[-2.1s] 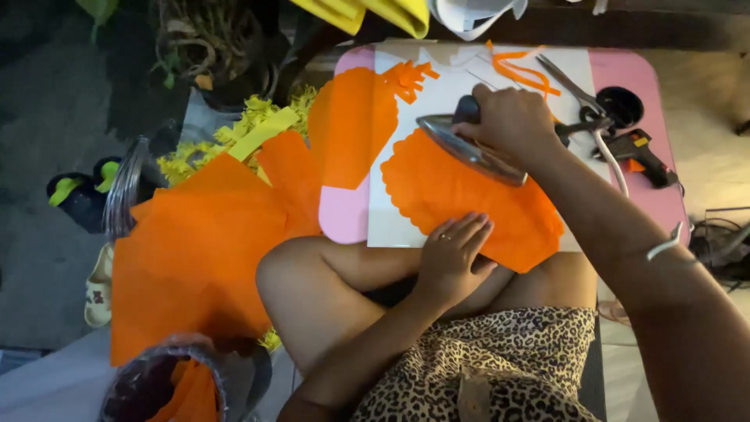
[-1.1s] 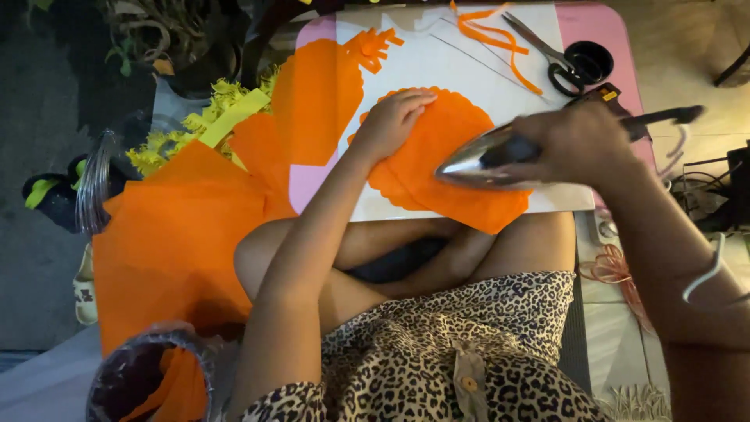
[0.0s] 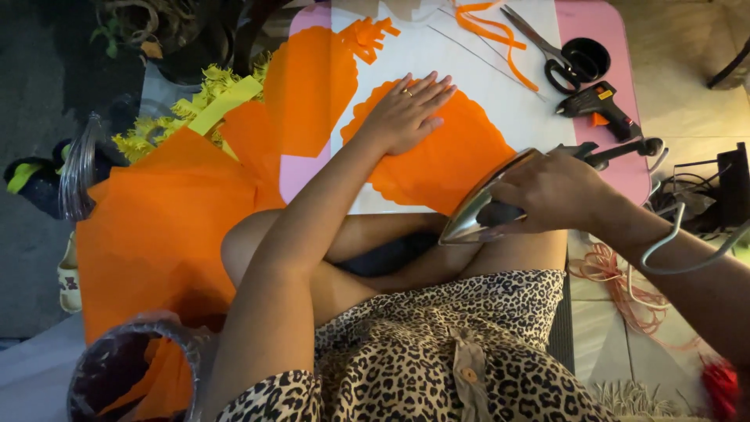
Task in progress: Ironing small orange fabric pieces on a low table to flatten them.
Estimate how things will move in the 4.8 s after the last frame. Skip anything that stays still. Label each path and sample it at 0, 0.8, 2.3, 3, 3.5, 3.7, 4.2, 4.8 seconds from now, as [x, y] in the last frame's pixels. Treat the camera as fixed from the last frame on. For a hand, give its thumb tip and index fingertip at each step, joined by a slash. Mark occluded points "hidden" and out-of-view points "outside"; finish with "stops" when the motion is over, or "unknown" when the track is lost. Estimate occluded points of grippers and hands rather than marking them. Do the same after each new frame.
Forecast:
clothes iron: [498, 202] [465, 168] [619, 127] [619, 140] [627, 129] [622, 132] stops
orange scalloped fabric petal: [445, 147] [445, 147] [433, 137] [424, 115] [435, 97] [435, 109] [397, 62] [313, 27]
left hand: [440, 120]/[451, 86] [428, 111]/[434, 71] [473, 212]/[478, 199] [435, 116]/[430, 106] [453, 108]/[455, 111] [437, 104]/[439, 109] [386, 29]/outside outside
right hand: [501, 224]/[500, 188] [456, 181]/[471, 148] [662, 127]/[661, 136] [661, 141]/[660, 151] [665, 136]/[664, 139] [660, 140]/[664, 146] [663, 145]/[661, 151] [670, 138]/[669, 145]

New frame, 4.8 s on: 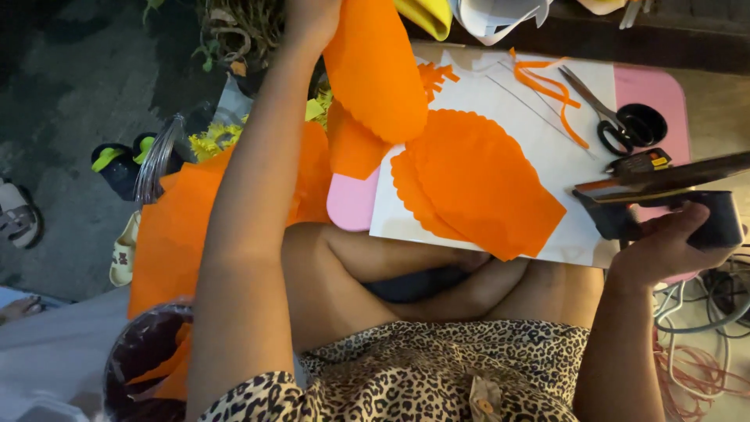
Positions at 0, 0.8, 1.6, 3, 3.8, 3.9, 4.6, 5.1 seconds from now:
clothes iron: [656, 199] [653, 203] [497, 162] [474, 164] [469, 222] [473, 229] [638, 190] [654, 186]
orange scalloped fabric petal: [375, 64] [359, 122] stops
left hand: [364, 7]/outside [358, 177]/[365, 174] [506, 288]/[510, 240] [475, 259]/[485, 242] [468, 154]/[484, 131] [468, 155]/[484, 132] [464, 177]/[471, 142] [489, 245]/[494, 236]
right hand: [706, 208]/[705, 215] [702, 211]/[709, 215] [484, 162]/[534, 139] [461, 156]/[492, 135] [459, 236]/[486, 210] [463, 253]/[489, 222] [654, 184]/[680, 179] [695, 189]/[701, 200]

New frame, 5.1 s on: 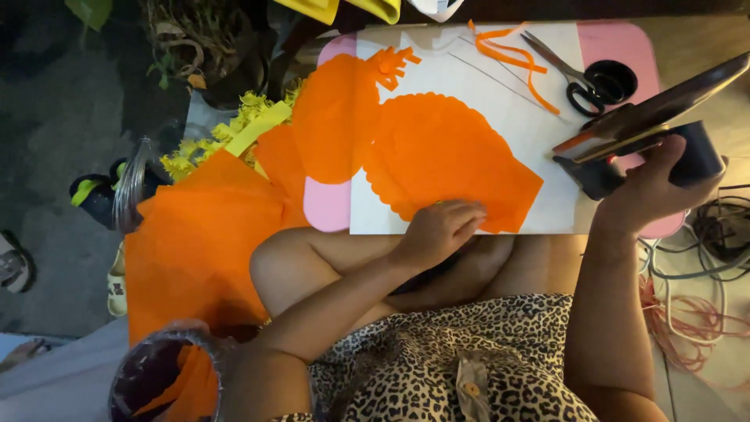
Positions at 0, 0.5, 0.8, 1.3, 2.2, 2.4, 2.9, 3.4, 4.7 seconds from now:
clothes iron: [639, 138] [640, 129] [638, 122] [639, 120] [736, 100] outside outside [724, 74] [471, 145]
orange scalloped fabric petal: [451, 158] [452, 142] [381, 76] [335, 73] [342, 116] stops
left hand: [478, 222]/[482, 212] [448, 150]/[444, 138] [335, 24]/[327, 18] [316, 106]/[313, 96] [395, 182]/[401, 166] [425, 187]/[432, 172] [438, 199]/[444, 187] [485, 226]/[497, 208] [479, 246]/[489, 209]
right hand: [680, 136]/[688, 146] [679, 125]/[688, 134] [674, 119]/[697, 124] [676, 118]/[696, 126] outside outside outside outside [453, 131]/[492, 118]

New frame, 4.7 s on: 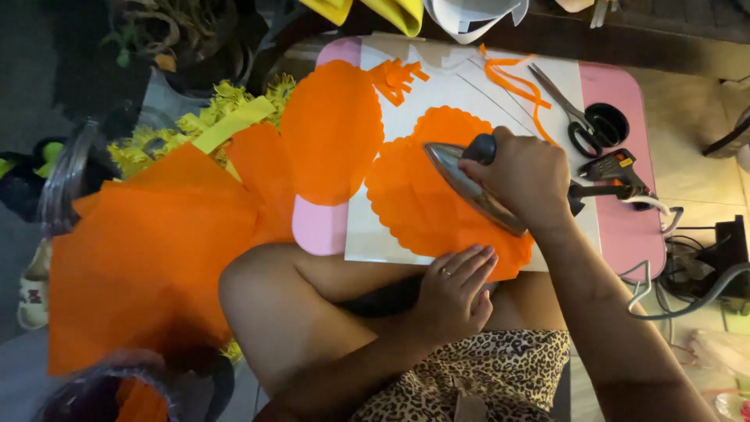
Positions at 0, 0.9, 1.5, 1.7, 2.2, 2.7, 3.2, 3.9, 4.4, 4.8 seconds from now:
clothes iron: [480, 182] [498, 136] [493, 197] [499, 175] [516, 142] [560, 168] [507, 200] [518, 189] [535, 162] [524, 202]
orange scalloped fabric petal: [451, 193] [451, 193] [451, 193] [451, 193] [451, 193] [463, 203] [469, 217] stops
left hand: [487, 292]/[501, 256] [492, 295]/[501, 256] [486, 289]/[506, 257] [492, 290]/[502, 255] [501, 299]/[504, 255] [507, 259]/[508, 236] [452, 202]/[442, 168] [454, 201]/[442, 168] [448, 201]/[432, 161] [441, 191]/[428, 153]
right hand: [464, 166]/[503, 155] [486, 111]/[523, 101] [479, 174]/[517, 166] [486, 151]/[530, 147] [505, 120]/[544, 114] [549, 134]/[595, 132] [496, 176]/[534, 169] [512, 161]/[550, 159] [532, 134]/[569, 127] [516, 171]/[557, 165]

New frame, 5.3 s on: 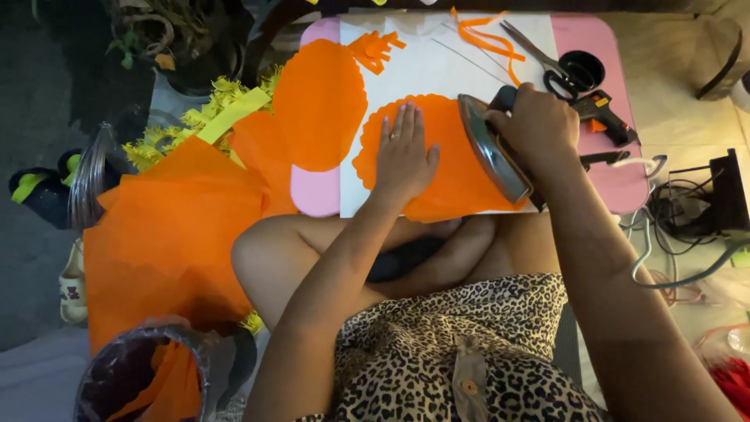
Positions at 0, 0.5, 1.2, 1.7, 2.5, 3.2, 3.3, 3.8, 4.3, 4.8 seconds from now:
clothes iron: [499, 147] [506, 138] [511, 133] [472, 159] [494, 139] [507, 137] [509, 137] [522, 123] [486, 151] [500, 146]
left hand: [435, 146]/[418, 113] [436, 145]/[411, 108] [410, 147]/[393, 112] [411, 146]/[401, 119] [412, 153]/[398, 121] [411, 150]/[397, 120] [410, 150]/[396, 120] [408, 151]/[393, 119] [407, 147]/[394, 120] [400, 145]/[390, 117]
right hand: [491, 116]/[526, 110] [500, 108]/[536, 104] [500, 107]/[540, 96] [458, 141]/[494, 126] [483, 114]/[528, 106] [496, 112]/[541, 105] [497, 111]/[540, 107] [510, 96]/[544, 89] [473, 130]/[509, 119] [485, 135]/[524, 116]

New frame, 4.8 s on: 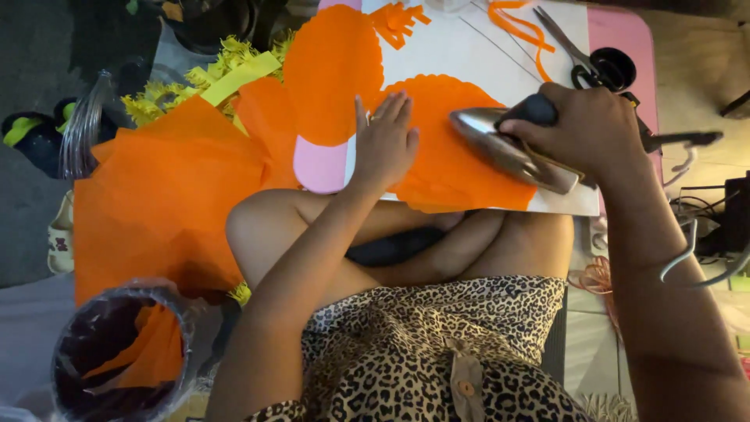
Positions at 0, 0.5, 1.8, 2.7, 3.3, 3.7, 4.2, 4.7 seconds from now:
clothes iron: [519, 143] [475, 165] [504, 195] [497, 147] [463, 130] [472, 112] [453, 145] [461, 118]
left hand: [414, 132]/[406, 101] [434, 95]/[435, 97] [443, 95]/[431, 95] [465, 217]/[474, 204] [453, 211]/[470, 185] [450, 214]/[467, 189] [451, 215]/[470, 188] [454, 220]/[471, 191]
right hand: [505, 130]/[549, 114] [458, 167]/[484, 140] [499, 212]/[528, 188] [481, 119]/[521, 107] [449, 106]/[485, 95] [456, 81]/[494, 71] [436, 129]/[471, 113] [445, 90]/[480, 77]

